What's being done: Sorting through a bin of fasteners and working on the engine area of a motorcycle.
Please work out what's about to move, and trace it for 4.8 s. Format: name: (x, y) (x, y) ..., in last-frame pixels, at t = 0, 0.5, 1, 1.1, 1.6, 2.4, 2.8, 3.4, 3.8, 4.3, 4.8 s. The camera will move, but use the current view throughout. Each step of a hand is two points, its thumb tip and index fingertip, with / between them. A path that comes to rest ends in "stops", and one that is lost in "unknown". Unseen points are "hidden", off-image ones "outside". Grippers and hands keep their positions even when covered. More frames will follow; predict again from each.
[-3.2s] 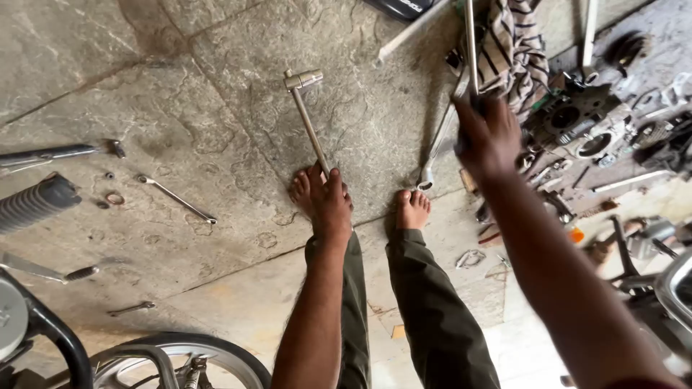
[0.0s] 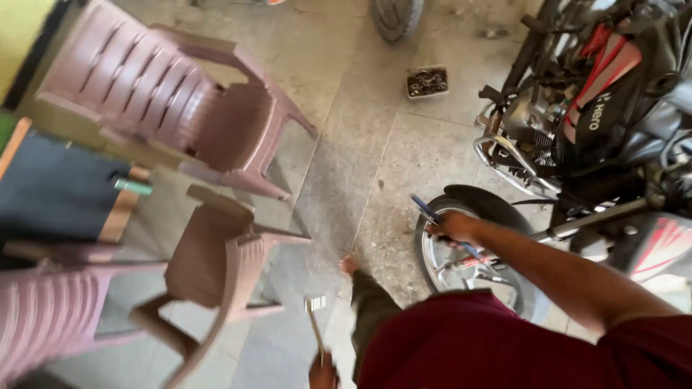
silver socket wrench: (317, 333) (352, 236) (402, 193) (410, 193) (438, 159) (448, 126) stops
blue-handled T wrench: (446, 227) (372, 230) (413, 191) (420, 190) (443, 131) (442, 107) (455, 110) (445, 96) stops
silver ring spanner: hidden hidden hidden hidden (451, 185) (456, 146) (451, 145) (445, 143) stops
plastic bin of fasteners: (427, 82) (427, 82) (427, 82) (427, 82) (427, 82) (427, 82) (427, 82) (427, 82) (427, 82) (427, 82) (466, 21)
left hand: (331, 354)/(331, 345) (350, 258)/(349, 243) (314, 234)/(311, 230) (304, 244)/(300, 244) (345, 174)/(343, 182) (369, 97)/(372, 106) (363, 121)/(352, 109) (361, 115)/(359, 98) (363, 109)/(360, 91) (364, 109)/(362, 92) (417, 70)/(426, 62)
right hand: (427, 234)/(434, 242) (352, 223)/(355, 234) (398, 199)/(401, 205) (408, 197)/(412, 202) (435, 157)/(432, 155) (438, 128)/(434, 124) (445, 143)/(439, 137) (448, 120)/(458, 112) (467, 148)/(473, 151) (459, 140)/(461, 143) (432, 172)/(433, 174)

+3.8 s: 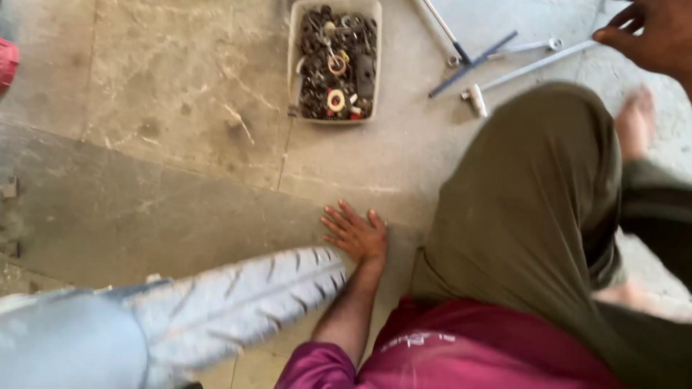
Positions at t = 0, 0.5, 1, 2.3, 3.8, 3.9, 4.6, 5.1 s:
plastic bin of fasteners: (335, 62) (335, 62) (349, 78) (377, 83) (378, 108) stops
left hand: (374, 214)/(340, 203) (372, 205)/(342, 193) (354, 69)/(348, 39) (413, 119)/(408, 96) (402, 128)/(383, 121) (398, 122)/(381, 116) (402, 148)/(381, 137) (409, 143)/(395, 123)
right hand: (605, 45)/(622, 27) (613, 94)/(615, 83) (608, 185)/(610, 180) (443, 87)/(432, 79) (447, 51)/(440, 48) (451, 45)/(444, 42) (456, 42)/(449, 39) (457, 43)/(452, 39)

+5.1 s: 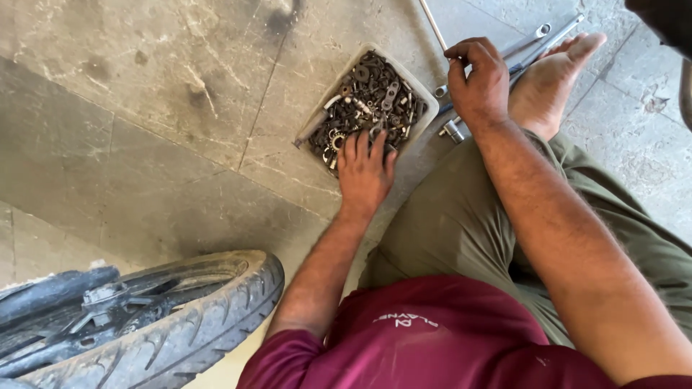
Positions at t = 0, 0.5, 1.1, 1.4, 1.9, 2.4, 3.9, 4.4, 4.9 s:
small silver bolt: hidden hidden hidden hidden hidden hidden (372, 115) (385, 127) hidden
left hand: (396, 156)/(384, 134) (392, 125)/(387, 94) (397, 135)/(392, 122) (401, 123)/(396, 101) (395, 158)/(379, 131) (390, 124)/(387, 89) (371, 107)/(368, 98) (379, 130)/(382, 115) (370, 108)/(367, 99)
right hand: (457, 62)/(453, 58) (458, 64)/(454, 60) (456, 66)/(452, 60) (438, 78)/(434, 73) (442, 71)/(437, 66) (450, 69)/(447, 64) (455, 75)/(453, 67) (425, 147)/(417, 130) (452, 125)/(458, 97)

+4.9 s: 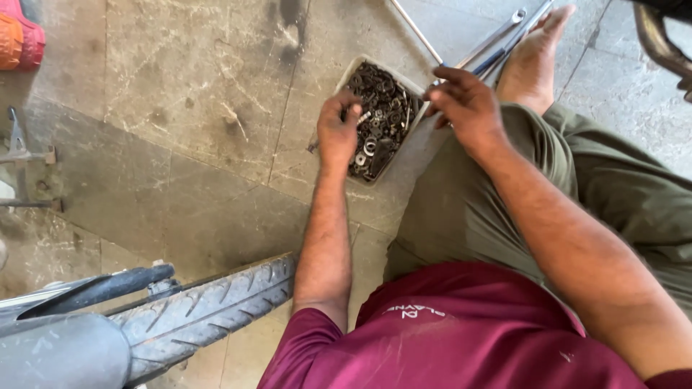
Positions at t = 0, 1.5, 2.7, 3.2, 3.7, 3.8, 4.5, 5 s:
left hand: (361, 106)/(358, 99) (386, 115)/(382, 87) (376, 144)/(368, 132) (367, 155)/(358, 138) (365, 150)/(357, 134) stops
right hand: (431, 101)/(433, 77) (462, 116)/(460, 97) (409, 93)/(406, 81) (382, 113)/(367, 100) (394, 137)/(378, 132) (392, 126)/(378, 127) (373, 81)/(358, 73) (378, 103)/(352, 82)

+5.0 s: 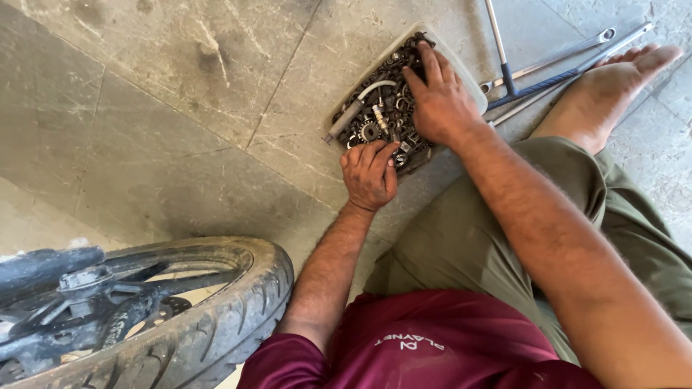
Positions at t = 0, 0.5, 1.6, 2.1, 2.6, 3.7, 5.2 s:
plastic bin of fasteners: (407, 103) (408, 99) (408, 101) (408, 96) (410, 103) (408, 100) (415, 121)
curved grey tube: (356, 106) (356, 106) (356, 106) (356, 106) (356, 106) (356, 106) (450, 149)
left hand: (391, 159)/(395, 141) (392, 160)/(396, 141) (393, 160)/(397, 142) (392, 161)/(396, 141) (395, 161)/(398, 143) (392, 159)/(397, 141) (361, 86)/(351, 61)
right hand: (425, 106)/(404, 63) (420, 116)/(415, 100) (416, 140)/(407, 110) (414, 130)/(399, 106) (422, 136)/(412, 112) (394, 119)/(374, 91) (466, 134)/(474, 124)

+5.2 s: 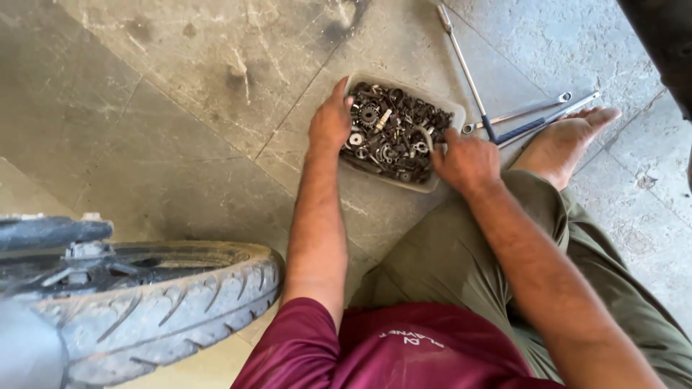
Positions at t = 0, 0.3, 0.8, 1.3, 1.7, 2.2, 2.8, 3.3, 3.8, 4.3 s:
curved grey tube: (428, 140) (441, 165) stops
small metal washer: hidden hidden hidden hidden hidden hidden hidden (419, 107) (446, 115) (419, 127)
left hand: (350, 99)/(342, 78) (350, 79)/(344, 64) (351, 76)/(345, 61) (352, 72)/(347, 56) (350, 70)/(345, 56) (350, 74)/(345, 59) stops
right hand: (440, 142)/(447, 136) (414, 132)/(407, 115) (417, 134)/(411, 109) (429, 119)/(426, 108) (409, 127)/(409, 110) (427, 108)/(420, 100) (408, 117)/(416, 110) (424, 112)/(425, 107) (451, 115)/(453, 99) (423, 126)/(418, 116)

